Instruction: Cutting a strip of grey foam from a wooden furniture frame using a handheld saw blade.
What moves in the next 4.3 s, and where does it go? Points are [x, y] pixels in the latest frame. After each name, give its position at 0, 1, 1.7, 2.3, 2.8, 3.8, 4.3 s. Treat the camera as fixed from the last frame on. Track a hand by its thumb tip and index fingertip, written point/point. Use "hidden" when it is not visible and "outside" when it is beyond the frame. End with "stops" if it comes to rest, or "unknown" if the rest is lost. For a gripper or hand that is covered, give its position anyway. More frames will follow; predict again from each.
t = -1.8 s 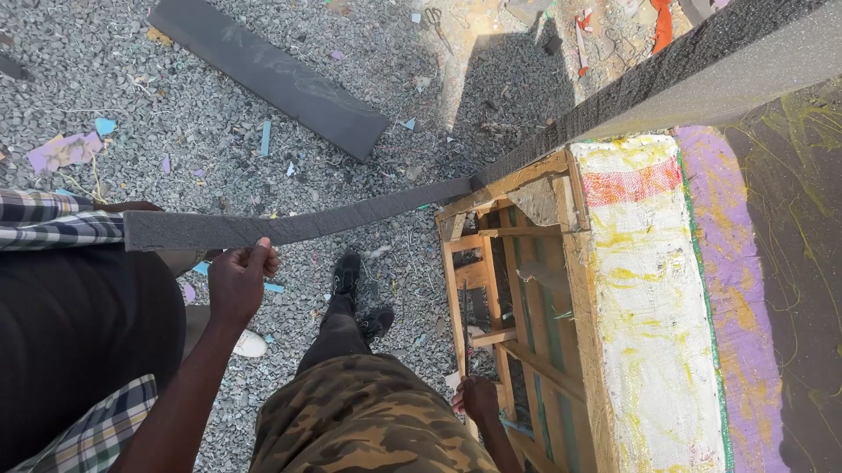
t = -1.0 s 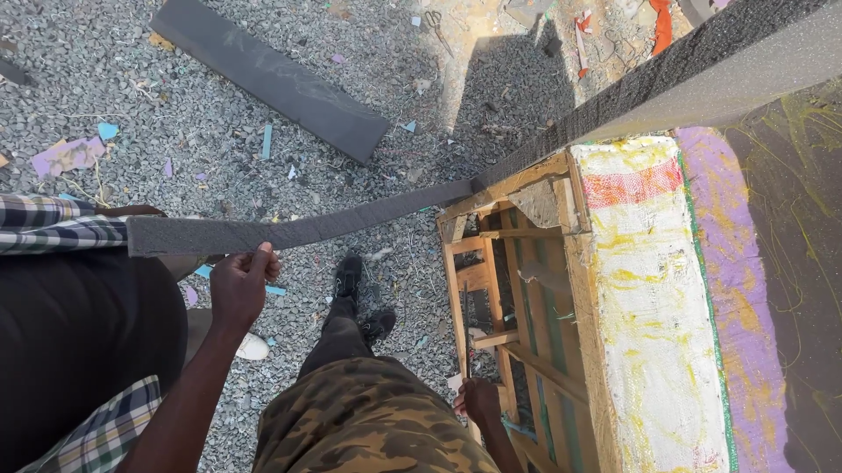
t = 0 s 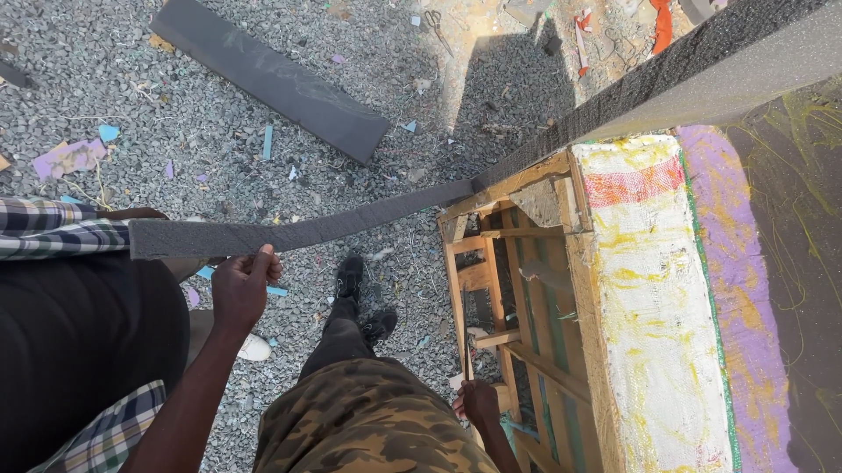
thin saw blade: [467, 356] [466, 357] [465, 355] [476, 313] [487, 286] [490, 244] [489, 242]
right hand: [464, 381]/[457, 394] [465, 382]/[456, 396] [465, 380]/[456, 396] [479, 345]/[467, 361] [490, 320]/[480, 335] [496, 294]/[488, 309] [496, 291]/[488, 305]

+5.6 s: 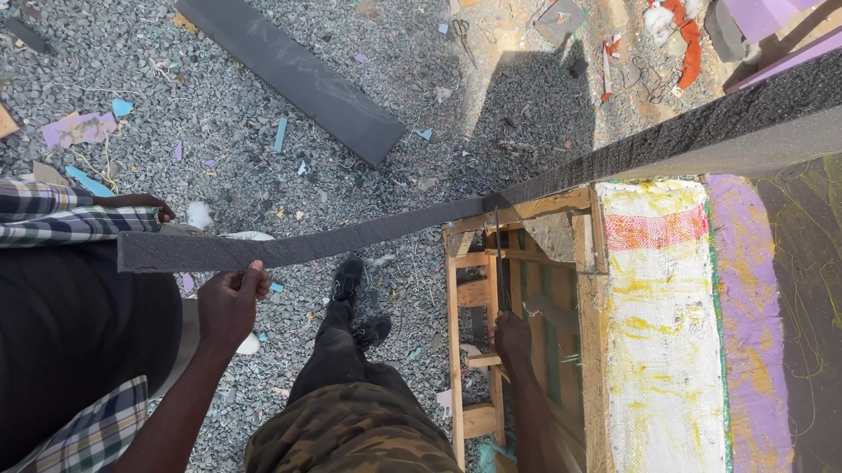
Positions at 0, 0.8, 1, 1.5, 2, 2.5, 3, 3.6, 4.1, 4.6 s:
thin saw blade: [499, 260] [498, 257] [498, 256] [506, 256] [505, 256] [506, 255] [506, 252] [514, 252] [507, 251] [506, 269]
right hand: [500, 313]/[491, 325] [502, 312]/[495, 324] [501, 313]/[493, 325] [510, 312]/[500, 323] [508, 312]/[499, 322] [510, 308]/[502, 320] [515, 305]/[508, 317] [524, 309]/[513, 316] [524, 306]/[515, 315] [539, 314]/[521, 304]

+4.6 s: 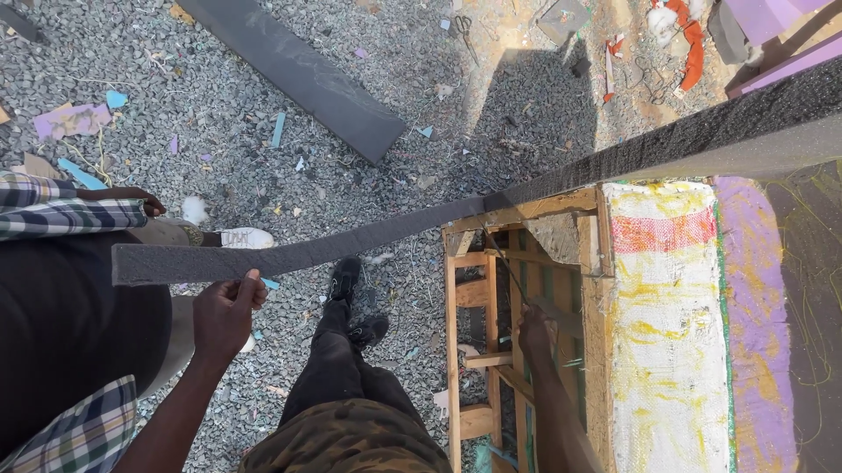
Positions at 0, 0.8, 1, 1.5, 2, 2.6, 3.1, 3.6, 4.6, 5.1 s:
thin saw blade: [508, 268] [529, 244] [525, 240] [507, 255] [513, 257] [504, 245] [509, 239] [500, 227] [493, 232] [489, 203]
right hand: [541, 313]/[523, 303] [528, 302]/[530, 306] [523, 316]/[522, 305] [519, 297]/[511, 310] [524, 301]/[514, 306] [522, 300]/[512, 308] [517, 288]/[508, 303] [511, 275]/[506, 289] [500, 274]/[496, 286] [495, 248]/[494, 257]

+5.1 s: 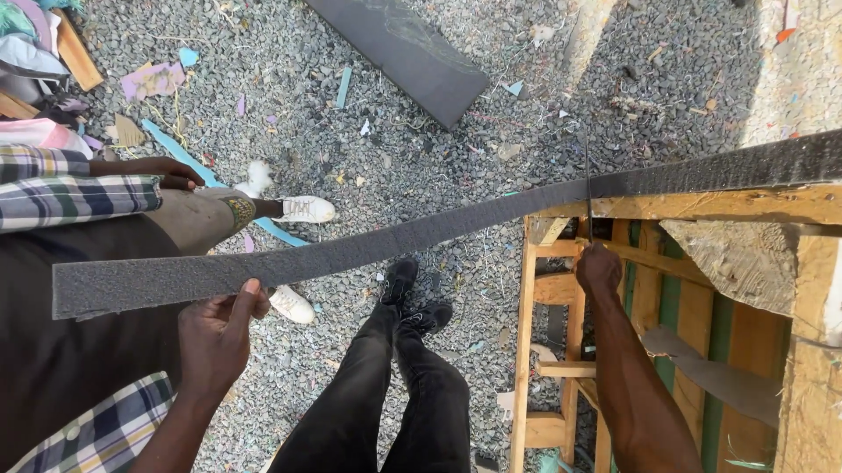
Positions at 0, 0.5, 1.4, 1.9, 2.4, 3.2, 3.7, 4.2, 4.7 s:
long grey foam strip: [350, 251] [339, 252] [328, 252] [319, 253] [311, 253] [293, 252] [220, 224] [346, 121] [408, 160]
thin saw blade: [588, 187] [582, 196] [576, 176] [571, 174] [564, 201] [559, 194] [515, 364] [560, 343] outside
left hand: [253, 287]/[268, 308] [239, 287]/[254, 306] [211, 283]/[231, 304] [196, 286]/[218, 306] [183, 281]/[207, 298] [154, 283]/[178, 301] [223, 241]/[253, 254] [448, 260]/[431, 215] [672, 300]/[657, 258]
right hand: [590, 246]/[586, 257] [580, 263]/[584, 266] [575, 249]/[576, 240] [566, 240]/[575, 239] [561, 256]/[564, 266] [556, 259]/[560, 258] [522, 418]/[508, 435] [551, 422]/[535, 440] outside

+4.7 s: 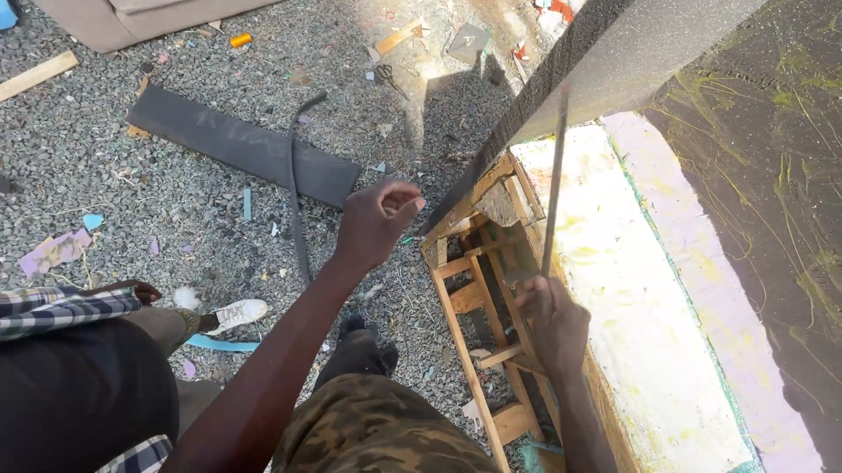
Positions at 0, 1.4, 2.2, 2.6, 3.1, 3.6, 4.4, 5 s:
thin saw blade: [555, 184] [639, 28] [631, 22] outside [622, 28] outside [601, 37] [600, 32]
short grey foam offcut: hidden hidden hidden hidden outside outside [573, 10] outside
left hand: [420, 202]/[418, 195] outside outside outside outside/[592, 5] outside/[583, 16] outside/[533, 28] [597, 28]/[582, 46]
right hand: [539, 281]/[523, 295] [608, 112]/[588, 134] [612, 101]/[593, 128] [607, 82]/[590, 115] [590, 124]/[576, 147] [605, 70]/[589, 101] [567, 145]/[559, 171] [574, 143]/[562, 163]

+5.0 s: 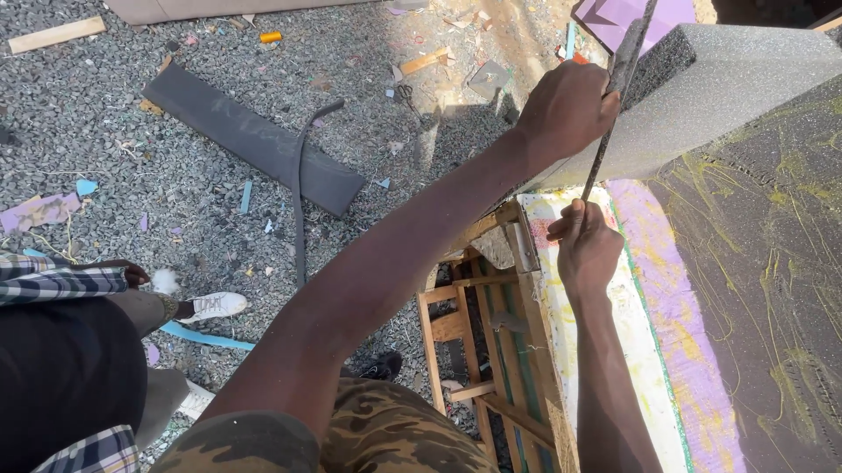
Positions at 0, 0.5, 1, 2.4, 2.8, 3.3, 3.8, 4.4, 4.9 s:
thin saw blade: [618, 102] [594, 125] [603, 92] [587, 97] [573, 144] [570, 138] [564, 170] [561, 106] [562, 140]
short grey foam offcut: [626, 55] [586, 73] [577, 72] [551, 94] [542, 101] [534, 96] [603, 80] [535, 101] [474, 111]
left hand: [616, 97]/[600, 111] [582, 98]/[565, 119] [574, 100]/[559, 121] [554, 114]/[530, 145] [544, 115]/[521, 147] [535, 113]/[514, 146] [586, 140]/[557, 148] [542, 145]/[531, 165] [512, 129]/[513, 163]
right hand: [578, 201]/[563, 216] [563, 218]/[551, 235] [571, 191]/[558, 209] [558, 193]/[548, 220] [547, 231]/[541, 254] [550, 234]/[547, 255] [556, 258]/[553, 282] [563, 196]/[557, 219] [566, 224]/[560, 250]

